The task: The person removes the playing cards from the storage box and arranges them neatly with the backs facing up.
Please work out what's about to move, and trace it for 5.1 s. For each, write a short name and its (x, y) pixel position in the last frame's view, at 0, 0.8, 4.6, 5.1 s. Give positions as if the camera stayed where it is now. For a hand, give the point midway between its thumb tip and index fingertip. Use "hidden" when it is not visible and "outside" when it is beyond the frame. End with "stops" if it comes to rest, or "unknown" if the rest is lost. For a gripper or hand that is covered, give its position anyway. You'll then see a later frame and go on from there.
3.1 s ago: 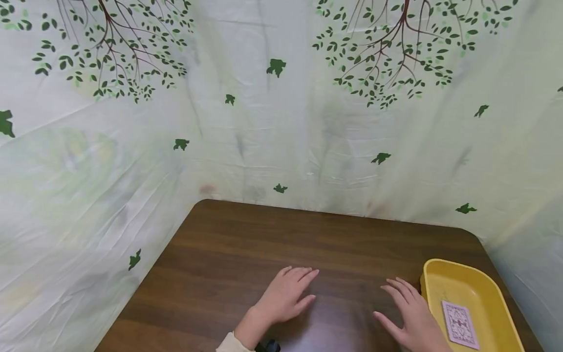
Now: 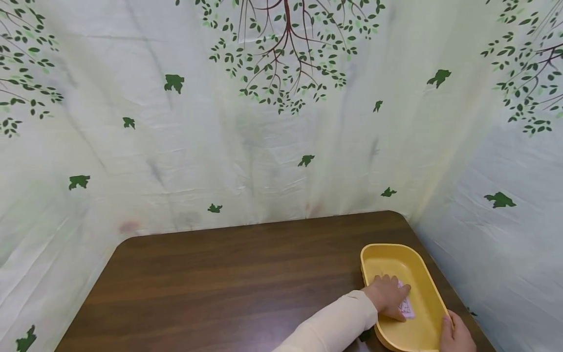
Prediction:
pink-backed playing card: (406, 303) (409, 304) (330, 284) (332, 284)
left hand: (399, 305) (404, 306) (328, 281) (353, 266)

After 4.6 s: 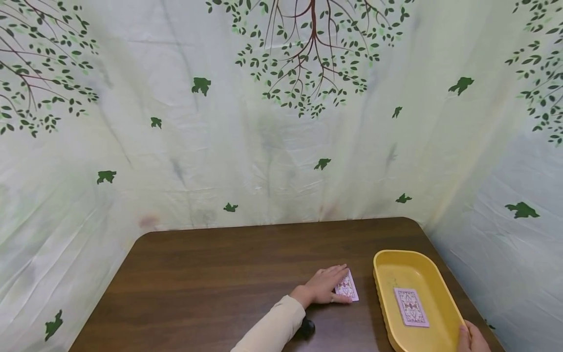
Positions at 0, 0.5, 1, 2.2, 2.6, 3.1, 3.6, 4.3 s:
pink-backed playing card: (411, 307) (411, 307) (411, 307) (411, 307) (411, 307) (422, 313) (423, 310) (419, 288)
left hand: (342, 283) (368, 269) (399, 273) (409, 304) (409, 306) (416, 314) (415, 313) (418, 296)

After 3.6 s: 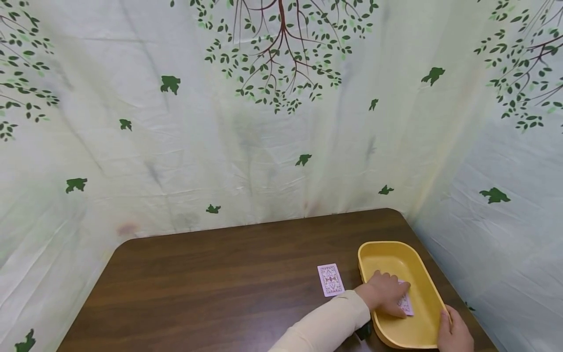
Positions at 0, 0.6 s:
pink-backed playing card: (405, 300) (399, 278)
left hand: (398, 303) (399, 287)

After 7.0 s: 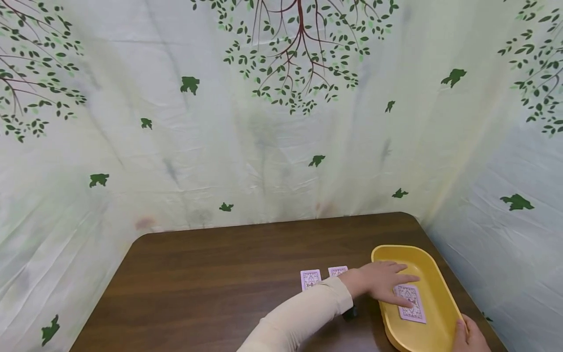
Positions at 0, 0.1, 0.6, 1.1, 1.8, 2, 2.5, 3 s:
left hand: (407, 292) (410, 293) (410, 303) stops

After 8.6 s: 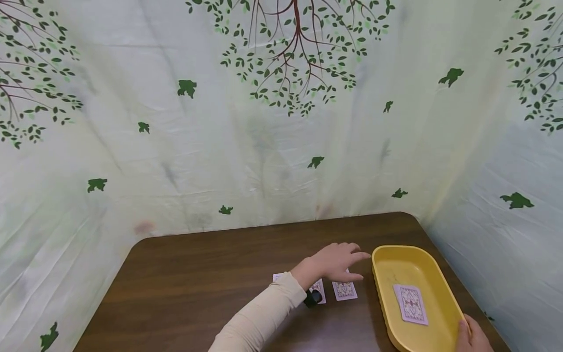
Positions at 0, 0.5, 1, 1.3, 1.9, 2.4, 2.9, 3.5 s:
left hand: (358, 267) (389, 283) (410, 308) (412, 314) stops

